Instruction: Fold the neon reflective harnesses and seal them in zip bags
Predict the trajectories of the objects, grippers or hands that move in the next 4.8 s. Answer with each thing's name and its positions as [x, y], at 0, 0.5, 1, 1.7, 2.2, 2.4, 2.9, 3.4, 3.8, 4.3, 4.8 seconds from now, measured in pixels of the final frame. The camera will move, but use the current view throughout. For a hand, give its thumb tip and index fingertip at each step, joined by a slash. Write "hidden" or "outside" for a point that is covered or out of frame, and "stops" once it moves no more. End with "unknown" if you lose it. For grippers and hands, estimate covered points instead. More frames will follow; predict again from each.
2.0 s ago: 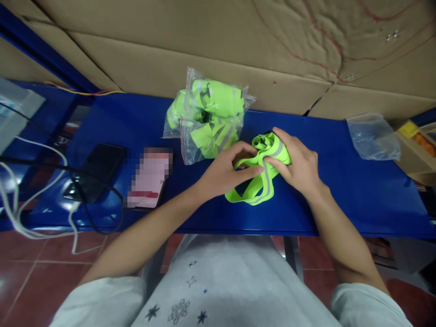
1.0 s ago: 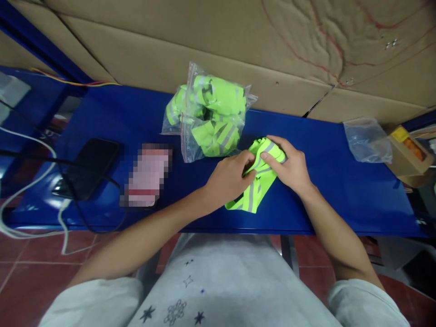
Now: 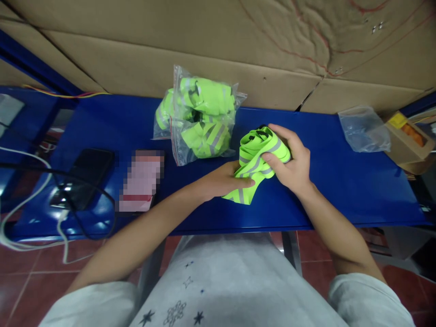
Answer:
neon reflective harness: [259, 161] [265, 154] [259, 169] [251, 170] [256, 163] [257, 162] [255, 157] [248, 156] [252, 154] [249, 160] [248, 161]
clear zip bag: [364, 130] [364, 130] [364, 130] [364, 130] [364, 130] [364, 130] [364, 130] [364, 130] [364, 130] [364, 132] [303, 129]
left hand: [258, 186]/[259, 172] [257, 179]/[256, 174] [261, 192]/[260, 196] [262, 190]/[262, 186] [259, 178]/[245, 176] [263, 183]/[255, 145] [263, 174]/[254, 149] [241, 145]/[252, 142] [237, 146]/[247, 143] [244, 145]/[247, 151] [248, 145]/[247, 158]
right hand: [261, 156]/[268, 127] [270, 146]/[270, 126] [261, 144]/[246, 155] [240, 175]/[244, 146] [253, 164]/[255, 150] [266, 149]/[251, 146] [255, 158]/[254, 144] [252, 151]/[249, 141] [249, 157]/[257, 147] [335, 119]/[366, 102] [319, 130]/[311, 126]

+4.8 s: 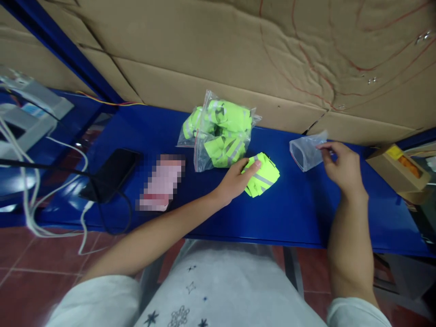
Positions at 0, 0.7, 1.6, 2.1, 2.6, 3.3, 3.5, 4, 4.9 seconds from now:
neon reflective harness: [261, 174] [263, 180] [261, 170] [256, 163] [257, 159] [267, 162] [271, 188] [263, 195] [262, 189]
clear zip bag: [309, 151] [277, 147] [265, 131] [275, 131] [268, 134] [273, 165] [280, 188] [263, 186] [263, 181]
left hand: [263, 161]/[259, 171] [266, 169]/[256, 157] [260, 160]/[250, 156] [247, 150]/[242, 150] [245, 152]/[253, 152] [279, 190]/[265, 182] [281, 206]/[273, 160] [265, 162]/[274, 173] [257, 153]/[271, 165]
right hand: [323, 153]/[316, 150] [277, 168]/[271, 160] [281, 166]/[282, 163] [271, 177]/[270, 179] [256, 187]/[264, 166] [289, 165]/[289, 160] [301, 170]/[291, 168] [283, 164]/[286, 159] [288, 157]/[290, 161]

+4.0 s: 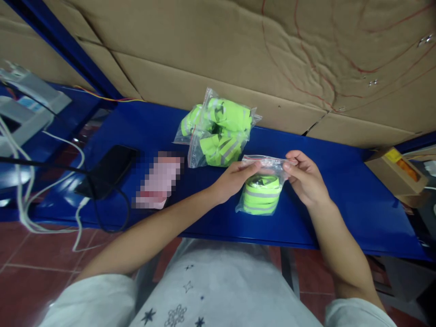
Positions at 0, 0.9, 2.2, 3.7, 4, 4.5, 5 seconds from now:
neon reflective harness: [262, 194] [261, 189] [264, 197] [262, 197] [261, 200] [259, 203] [259, 204]
clear zip bag: [262, 186] [262, 181] [265, 191] [263, 190] [262, 193] [260, 198] [261, 199]
left hand: [264, 162]/[273, 172] [256, 153]/[271, 165] [267, 165]/[279, 162] [265, 166]/[260, 168] [269, 173]/[263, 173] [273, 182]/[270, 181] [272, 182]/[272, 180]
right hand: [283, 164]/[286, 159] [287, 158]/[289, 162] [276, 170]/[278, 172] [279, 171]/[281, 173] [276, 175]/[278, 177] [272, 181]/[273, 182] [272, 182]/[271, 180]

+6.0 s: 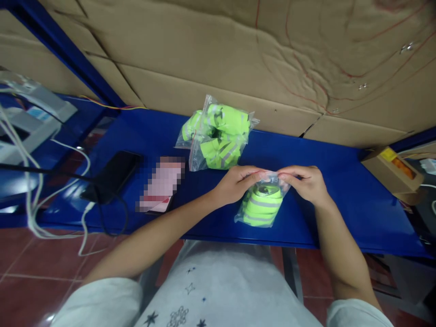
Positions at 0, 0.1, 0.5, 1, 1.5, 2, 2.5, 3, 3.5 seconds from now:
neon reflective harness: [262, 205] [265, 204] [267, 206] [321, 145] [318, 144] [270, 165] [262, 166] [258, 157] [259, 160]
clear zip bag: [262, 200] [264, 200] [267, 200] [322, 147] [320, 145] [270, 165] [263, 169] [257, 159] [259, 162]
left hand: [266, 175]/[272, 176] [265, 174]/[273, 171] [263, 173]/[270, 171] [263, 185]/[269, 177] [260, 182]/[265, 176] [270, 192]/[265, 171] [270, 187]/[267, 178] [254, 164]/[262, 178] [264, 183]/[264, 198]
right hand: [279, 177]/[276, 176] [280, 177]/[277, 175] [283, 175]/[284, 178] [348, 155]/[364, 144] [311, 155]/[326, 143] [284, 154]/[273, 161] [275, 168]/[275, 161] [264, 181]/[262, 179] [270, 177]/[270, 174]

